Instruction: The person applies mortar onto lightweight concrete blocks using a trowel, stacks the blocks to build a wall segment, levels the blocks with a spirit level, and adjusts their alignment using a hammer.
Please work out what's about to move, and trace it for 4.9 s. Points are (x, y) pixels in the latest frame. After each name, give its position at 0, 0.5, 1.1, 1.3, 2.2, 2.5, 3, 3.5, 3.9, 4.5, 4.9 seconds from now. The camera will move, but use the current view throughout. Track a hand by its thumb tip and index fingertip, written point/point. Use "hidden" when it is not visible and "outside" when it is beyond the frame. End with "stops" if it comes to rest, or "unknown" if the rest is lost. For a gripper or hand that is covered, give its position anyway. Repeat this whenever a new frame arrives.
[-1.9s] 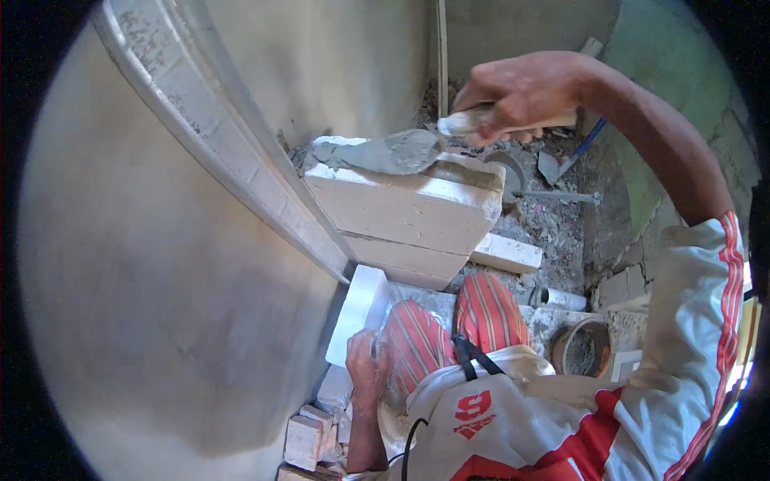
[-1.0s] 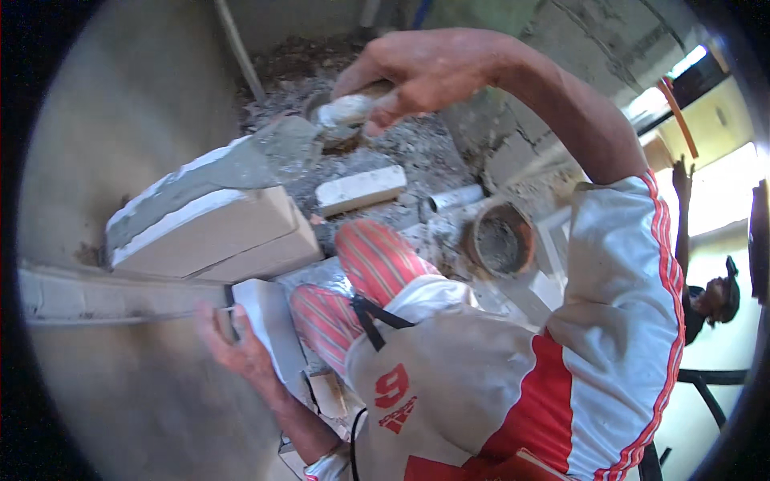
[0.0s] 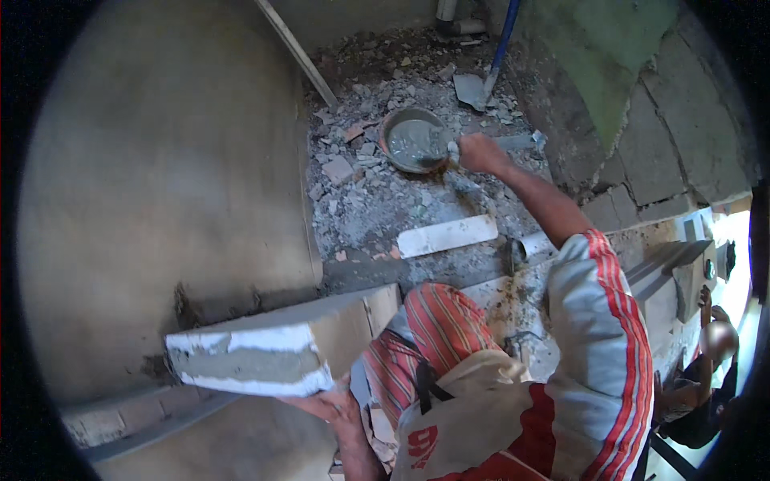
mortar trowel with pale handle: (448, 160) (420, 154) (426, 138) (402, 147) (163, 288) (151, 354) (145, 347) (174, 359) (217, 359) (313, 361) (382, 337)
left hand: (337, 374)/(260, 385) (367, 399)/(292, 417) (373, 375)/(288, 394) (359, 375)/(274, 398) (336, 376)/(292, 377) (346, 377)/(315, 378) stops
right hand: (450, 163)/(453, 150) (427, 161)/(428, 160) (435, 158)/(437, 153) (426, 163)/(428, 155) (201, 295)/(174, 250) (182, 348)/(155, 338) (181, 342)/(152, 327) (185, 364)/(183, 319) (257, 385)/(248, 329) (420, 403)/(376, 334) (491, 374)/(463, 311)

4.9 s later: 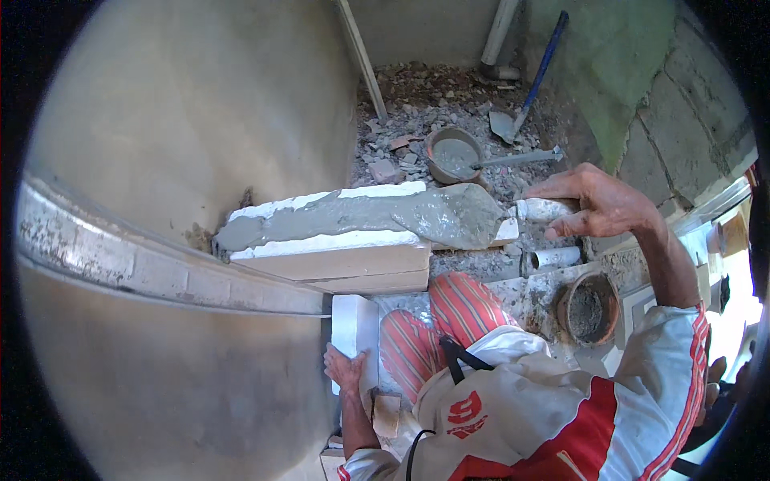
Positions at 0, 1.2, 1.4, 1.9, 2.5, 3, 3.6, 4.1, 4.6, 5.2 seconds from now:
mortar trowel with pale handle: (479, 214) (450, 242) (492, 237) (440, 195) (498, 229) (470, 177) (461, 169) stops
white lightweight concrete block: (354, 339) (354, 339) (354, 339) (354, 339) (354, 339) (354, 339) (357, 336) (348, 362) (383, 380) (376, 385)
left hand: (369, 353)/(328, 345) (367, 357)/(328, 348) (369, 355)/(330, 346) (364, 353)/(335, 341) (358, 356)/(327, 345) (357, 369)/(325, 354) (368, 363)/(336, 354) (363, 391)/(326, 380) (395, 433)/(345, 420) (389, 435)/(325, 420)
right hand: (557, 242)/(534, 197) (480, 264)/(478, 232) (502, 264)/(505, 238) (480, 253)/(466, 251) (521, 260)/(516, 263) (469, 193)/(471, 195) (479, 198)/(480, 201) (497, 267)/(497, 264) (411, 302)/(390, 320) (402, 294)/(377, 313)

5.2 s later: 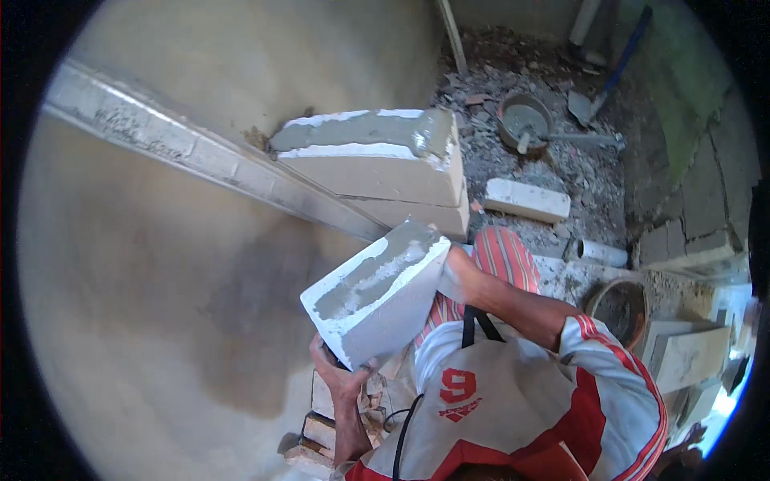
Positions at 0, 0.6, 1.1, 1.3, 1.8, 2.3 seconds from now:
white lightweight concrete block: (379, 298) (372, 247) outside (388, 8) (332, 69) (332, 81)
left hand: (377, 357)/(327, 325) (375, 319)/(362, 265) (322, 256)/(311, 192) (321, 281)/(309, 240) (354, 300)/(335, 275) (361, 298)/(339, 276)
right hand: (436, 228)/(409, 240) (490, 305)/(501, 167) unknown

